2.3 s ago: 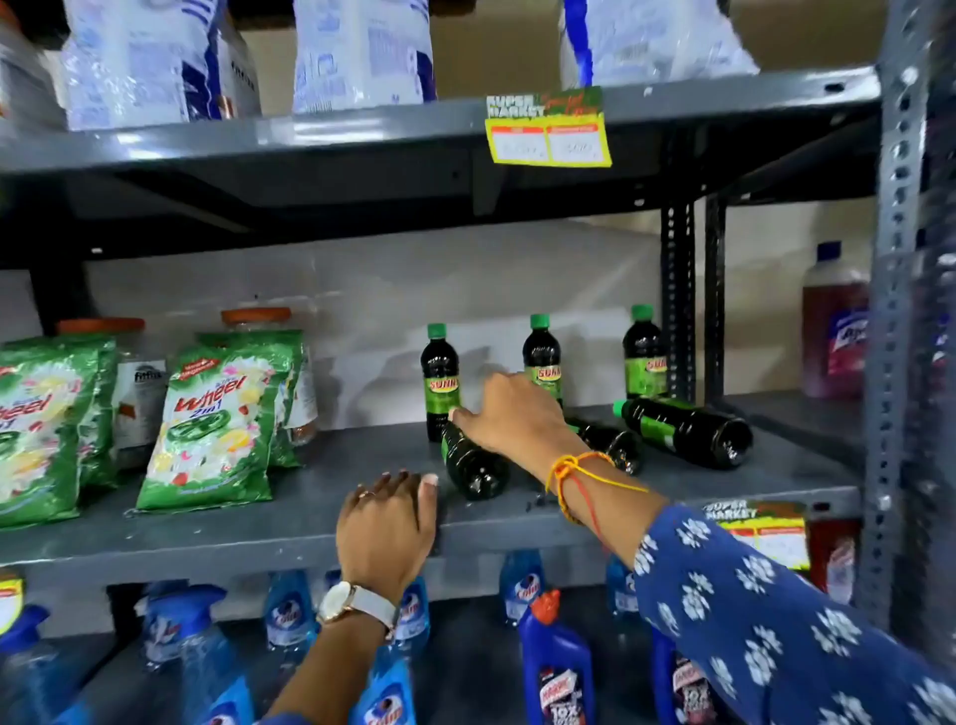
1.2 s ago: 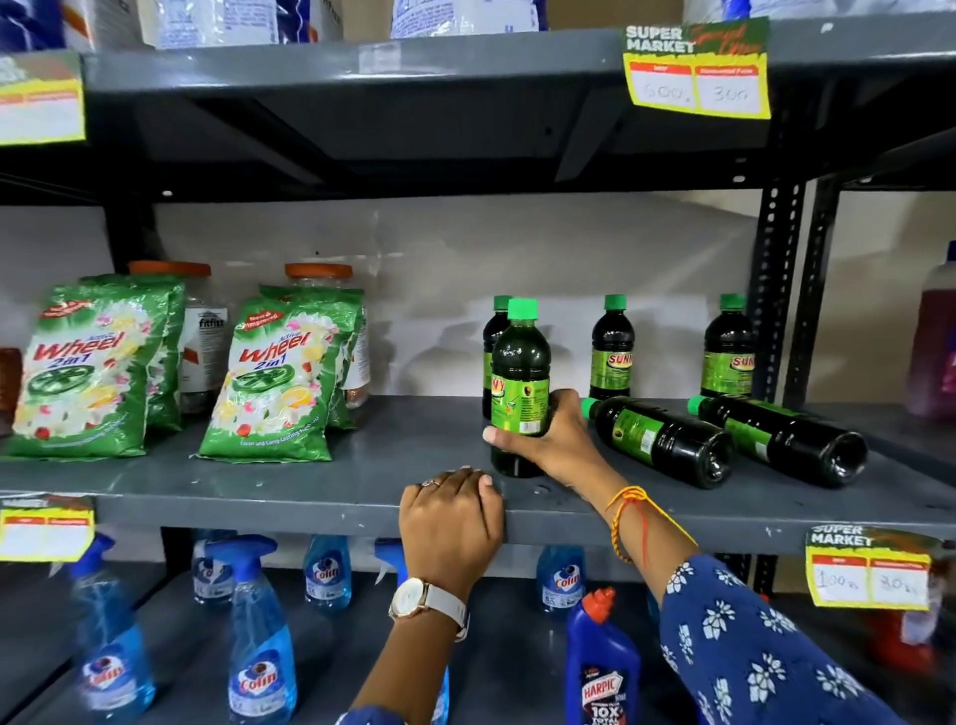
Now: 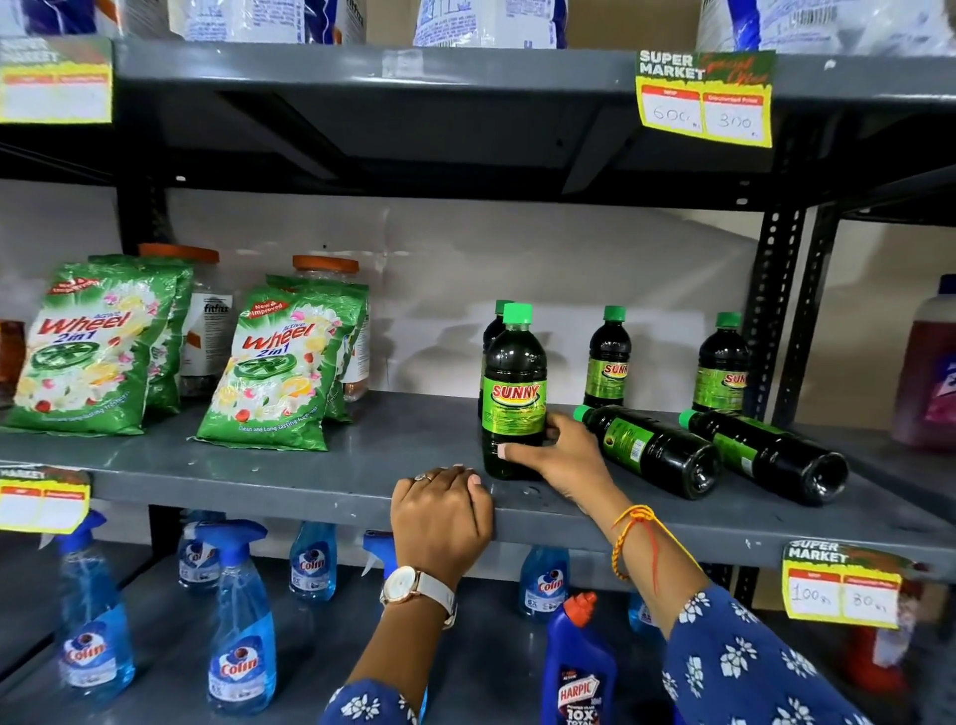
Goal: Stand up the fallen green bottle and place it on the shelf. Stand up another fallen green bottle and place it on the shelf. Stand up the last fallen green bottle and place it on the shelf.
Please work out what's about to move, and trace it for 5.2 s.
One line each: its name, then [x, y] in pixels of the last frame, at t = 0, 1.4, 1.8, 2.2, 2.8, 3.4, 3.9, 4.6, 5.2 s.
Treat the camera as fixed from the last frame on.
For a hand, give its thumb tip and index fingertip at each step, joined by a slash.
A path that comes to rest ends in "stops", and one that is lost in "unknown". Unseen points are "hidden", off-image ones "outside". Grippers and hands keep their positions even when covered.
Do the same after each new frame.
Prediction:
dark green Sunny bottle with green cap: [648, 450] [616, 436] [645, 401] [637, 398] [639, 398] [650, 403] [670, 418] stops
dark green Sunny bottle with green cap: [765, 454] [765, 454] [765, 454] [765, 454] [765, 454] [765, 454] [765, 454] [752, 445] [777, 409]
left hand: [472, 478]/[471, 498] [646, 497]/[632, 515] [633, 499]/[622, 507] [633, 501]/[623, 512] [636, 501]/[621, 510] [635, 501]/[622, 515] [631, 503]/[619, 518] [815, 540]/[785, 506] [802, 511]/[783, 524]
right hand: [498, 451]/[516, 422] [637, 452]/[645, 424] [635, 410]/[653, 400] [630, 442]/[662, 414] [625, 438]/[653, 415] [635, 445]/[654, 428] [656, 471]/[667, 448] [732, 434]/[767, 427] [790, 435]/[786, 428]

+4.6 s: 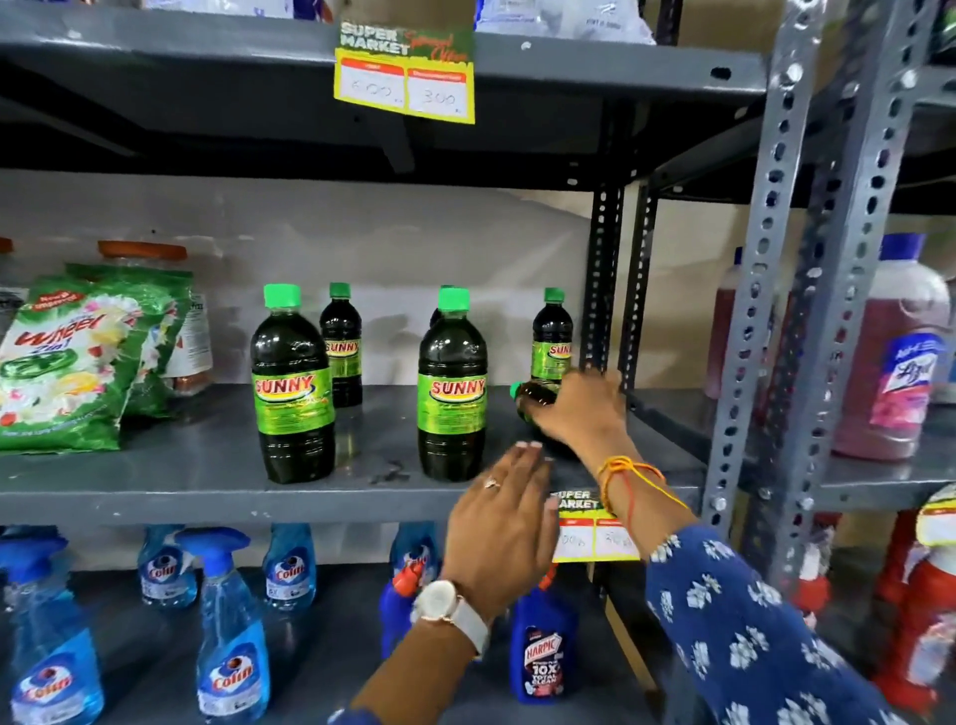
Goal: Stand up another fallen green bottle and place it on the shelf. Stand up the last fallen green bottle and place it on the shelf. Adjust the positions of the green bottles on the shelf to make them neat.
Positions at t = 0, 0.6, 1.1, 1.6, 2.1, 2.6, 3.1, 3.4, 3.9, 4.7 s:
dark green Sunny bottle with green cap: [553, 410] [577, 376] [578, 375] [573, 375] [574, 376] [588, 384] [596, 390] stops
left hand: [547, 490]/[541, 462] [555, 465]/[552, 479] [555, 461]/[551, 484] [555, 465]/[550, 480] [554, 465]/[549, 482] [558, 466]/[553, 499] [555, 469]/[553, 500] [557, 469]/[553, 496] [356, 419]/[292, 377] [330, 438]/[263, 443]
right hand: [521, 401]/[560, 393] [574, 398]/[578, 392] [557, 430]/[580, 394] [566, 415]/[580, 383] [557, 418]/[585, 388] [570, 436]/[592, 399] [577, 443]/[599, 404] [588, 423]/[628, 372] [455, 431]/[521, 362] [415, 455]/[472, 421]

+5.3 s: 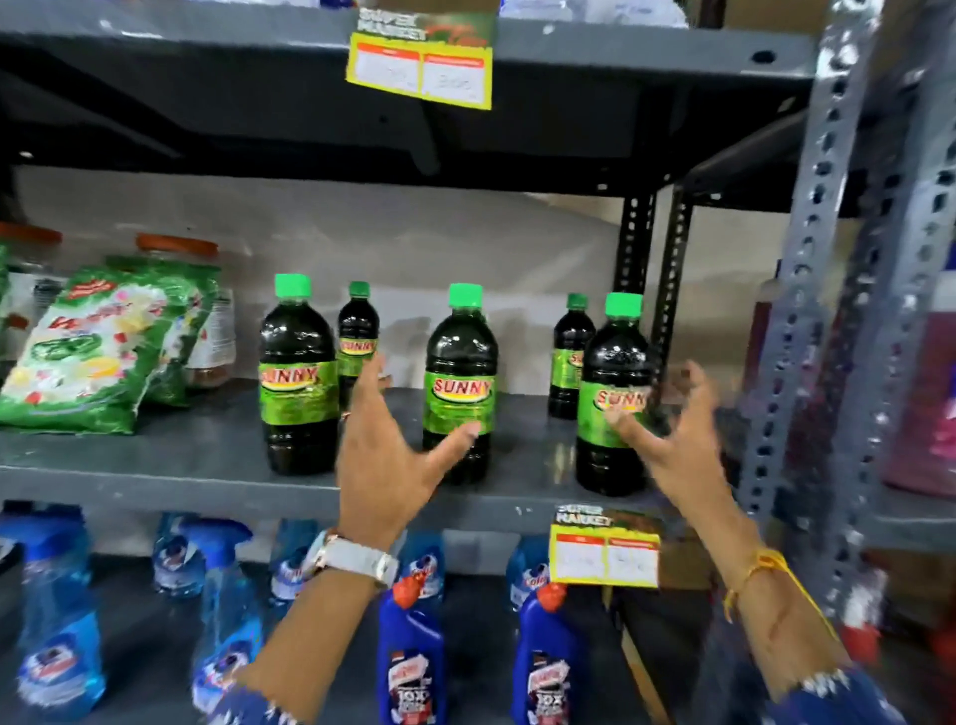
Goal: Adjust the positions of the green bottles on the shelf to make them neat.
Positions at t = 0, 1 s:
left hand: [479, 422]/[385, 359] [504, 450]/[412, 404]
right hand: [596, 410]/[657, 363] [575, 459]/[621, 407]

